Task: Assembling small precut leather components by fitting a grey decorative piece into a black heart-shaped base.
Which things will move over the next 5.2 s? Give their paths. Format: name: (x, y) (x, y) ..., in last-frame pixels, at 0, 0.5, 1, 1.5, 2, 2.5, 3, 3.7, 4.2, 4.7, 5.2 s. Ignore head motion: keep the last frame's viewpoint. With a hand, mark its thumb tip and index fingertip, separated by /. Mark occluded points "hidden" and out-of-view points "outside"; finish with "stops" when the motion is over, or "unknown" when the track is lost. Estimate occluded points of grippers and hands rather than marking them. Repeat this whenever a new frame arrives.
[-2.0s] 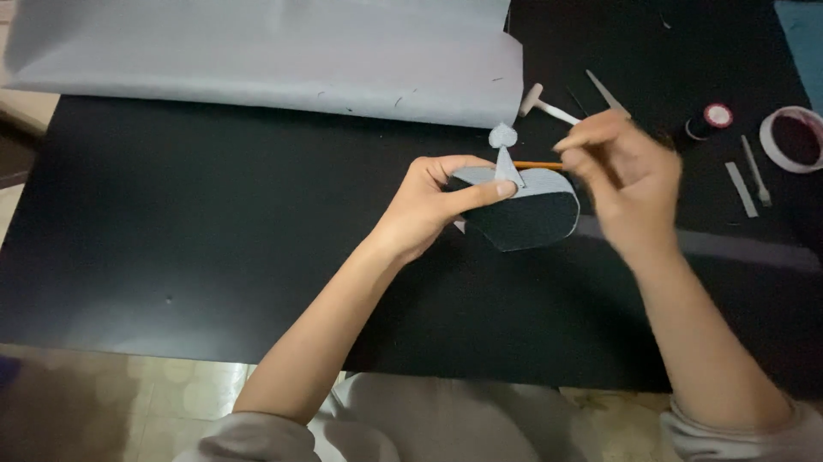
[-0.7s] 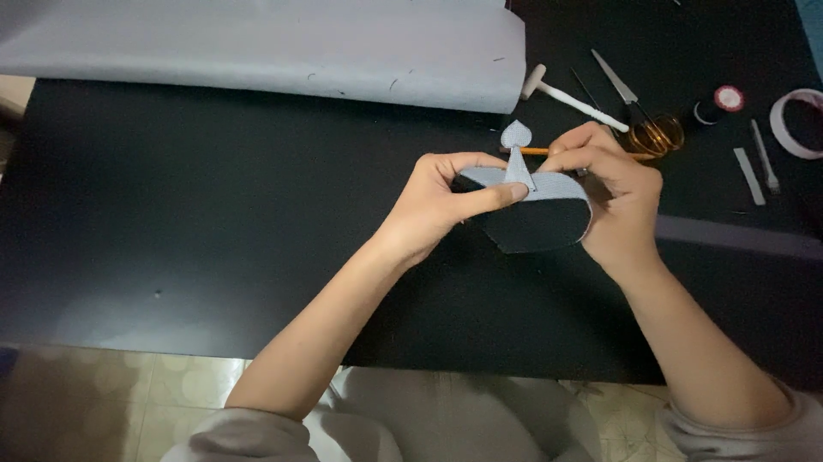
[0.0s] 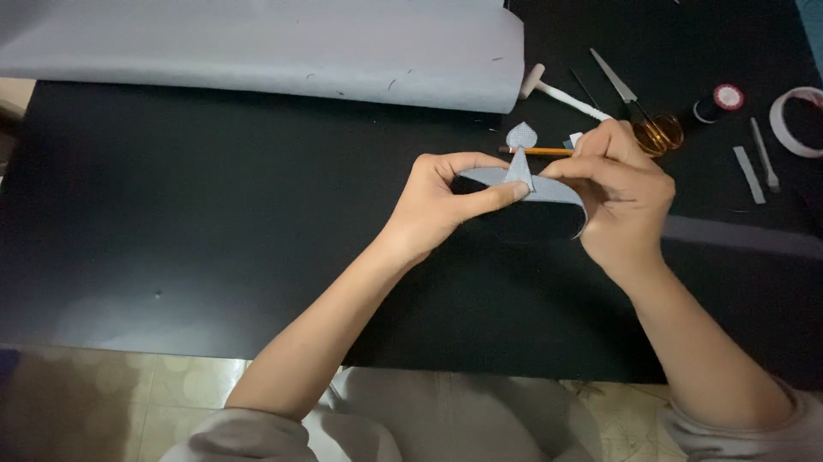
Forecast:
black leather heart with grey decorative piece: (525, 208) (525, 209) (525, 212) (529, 214) (526, 204) (526, 197) (522, 180) (511, 174) (506, 169) (506, 166) (491, 162)
sewing needle with black thread: hidden hidden hidden hidden hidden (540, 183) (519, 192) (522, 181) (524, 172) hidden hidden
left hand: (526, 194)/(524, 175) (523, 186)/(523, 173) (523, 186)/(523, 173) (522, 187)/(520, 177) (524, 185)/(522, 169) (528, 200)/(534, 184) (516, 182)/(524, 165) (522, 181)/(528, 155) (514, 170)/(517, 157) (500, 159)/(503, 148) (498, 162)/(495, 147)
right hand: (547, 164)/(546, 179) (525, 188)/(540, 172) (527, 180)/(542, 174) (529, 184)/(542, 172) (551, 160)/(556, 175) (546, 167)/(542, 181) (541, 155)/(540, 166) (524, 170)/(518, 200) (516, 176)/(519, 213) (503, 195)/(510, 229) (577, 145)/(570, 155)

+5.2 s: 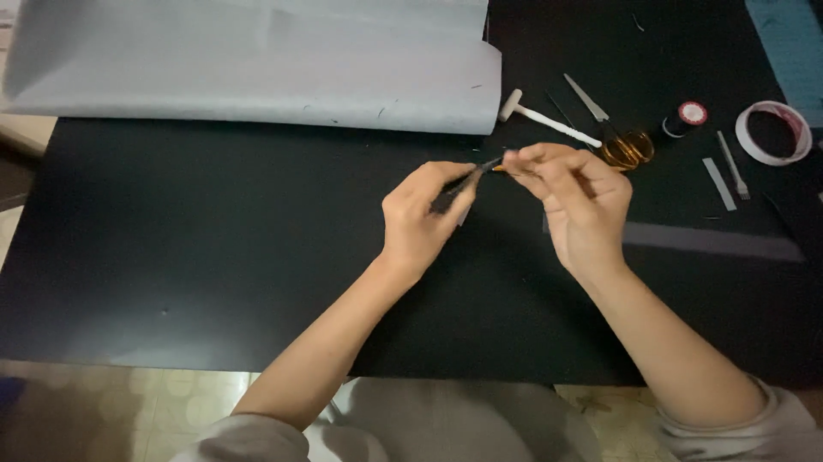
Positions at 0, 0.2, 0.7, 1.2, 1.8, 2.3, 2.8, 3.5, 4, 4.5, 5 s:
black leather heart with grey decorative piece: (468, 180) (473, 169) (435, 142) (429, 139) (410, 135) (392, 124) (486, 185) (493, 190) (496, 193) stops
left hand: (475, 180)/(471, 166) (470, 179)/(468, 166) (436, 157)/(430, 155) (430, 155)/(423, 152) (409, 142)/(407, 151) (389, 132)/(387, 134) (488, 179)/(482, 172) (496, 183)/(493, 179) (498, 188)/(495, 184) (499, 191)/(500, 185) (503, 194)/(502, 187)
right hand: (543, 161)/(537, 171) (579, 144)/(565, 163) (688, 101)/(676, 117) (770, 94)/(763, 104) (809, 133)/(802, 142) (764, 120)/(739, 123) (544, 189)/(534, 190) (522, 194)/(513, 185) (521, 198)/(513, 185) stops

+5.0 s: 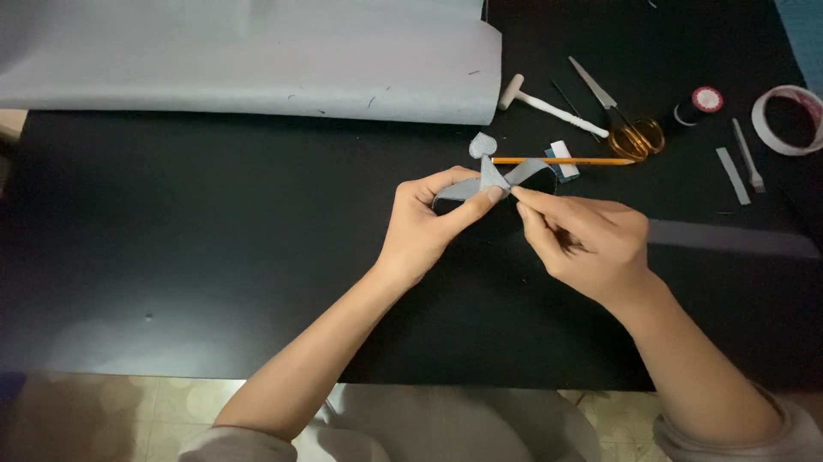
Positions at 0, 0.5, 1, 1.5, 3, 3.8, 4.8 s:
black leather heart with grey decorative piece: (496, 198) (498, 199) (494, 193) (492, 193) (493, 209) (504, 213) (522, 244)
sewing needle with black thread: (511, 190) (512, 190) hidden hidden (498, 215) (514, 182) hidden
left hand: (504, 194)/(502, 185) (504, 193)/(503, 185) (502, 196)/(503, 185) (491, 194)/(500, 178) (473, 201)/(491, 198) (489, 203)/(511, 201) (515, 230)/(532, 234)
right hand: (526, 200)/(520, 185) (524, 201)/(518, 188) (522, 199)/(514, 190) (518, 196)/(507, 192) (491, 224)/(514, 194) (510, 211)/(517, 200) (628, 122)/(612, 137)

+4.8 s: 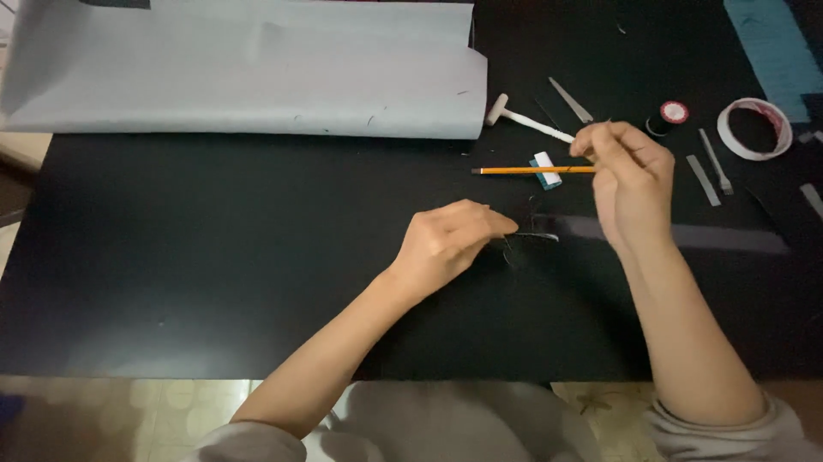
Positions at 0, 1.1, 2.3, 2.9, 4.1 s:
black leather heart with grey decorative piece: (509, 239) (486, 221) (483, 223) (478, 210) (479, 208)
left hand: (503, 227)/(518, 230) (477, 209)/(486, 194) (470, 205)/(479, 188) (462, 195)/(471, 180) (472, 190)/(469, 173)
right hand: (598, 130)/(585, 143) (719, 102)/(722, 96) (792, 100)/(792, 104) (750, 84)/(736, 83) (488, 185)/(491, 182)

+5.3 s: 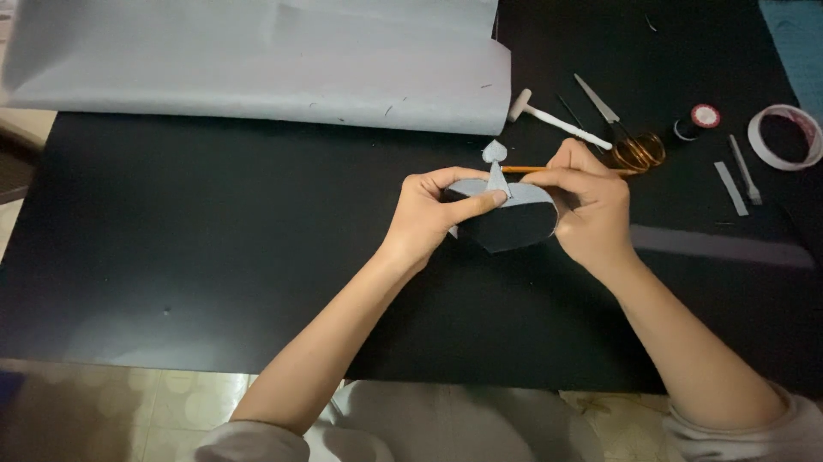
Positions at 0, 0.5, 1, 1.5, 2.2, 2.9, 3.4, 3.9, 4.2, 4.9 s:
black leather heart with grey decorative piece: (503, 216) (506, 216) (509, 223) (515, 226) (515, 231) (516, 219) (521, 218) (520, 218) (495, 188) (490, 190)
left hand: (507, 199)/(500, 177) (507, 201)/(500, 180) (505, 202)/(500, 183) (508, 203)/(505, 183) (505, 208)/(505, 191) (513, 203)/(508, 180) (515, 211)/(512, 190) (515, 209)/(510, 190) (493, 189)/(491, 175) (496, 192)/(499, 179)
right hand: (514, 187)/(522, 184) (517, 191)/(523, 186) (516, 193)/(525, 184) (515, 199)/(527, 187) (518, 193)/(528, 192) (514, 204)/(522, 186) (530, 187)/(539, 197) (521, 199)/(525, 204) (562, 149)/(551, 158) (497, 199)/(492, 212)

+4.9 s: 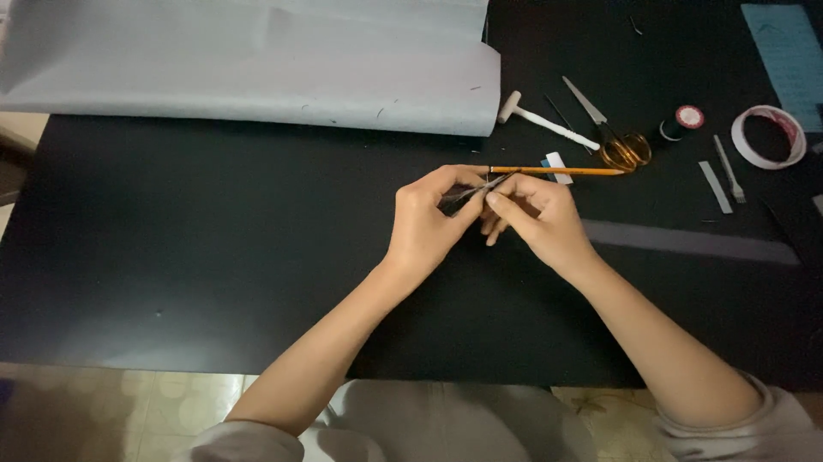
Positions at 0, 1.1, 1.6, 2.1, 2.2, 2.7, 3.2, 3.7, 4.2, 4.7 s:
black leather heart with grey decorative piece: (478, 189) (449, 156) (440, 150) (407, 132) (404, 131) (395, 129) (386, 128) (428, 134) (496, 187) (495, 192)
left hand: (484, 191)/(488, 178) (442, 164)/(441, 153) (438, 157)/(433, 150) (404, 143)/(400, 153) (399, 140)/(397, 152) (394, 140)/(391, 150) (381, 134)/(381, 149) (410, 135)/(399, 141) (475, 176)/(482, 168) (491, 183)/(488, 169)
right hand: (486, 198)/(482, 211) (499, 185)/(498, 189) (545, 178)/(539, 194) (623, 124)/(626, 142) (640, 118)/(647, 138) (707, 100)/(715, 120) (761, 98)/(762, 121) (820, 92)/(799, 113) (591, 170)/(578, 169) (517, 197)/(510, 185)

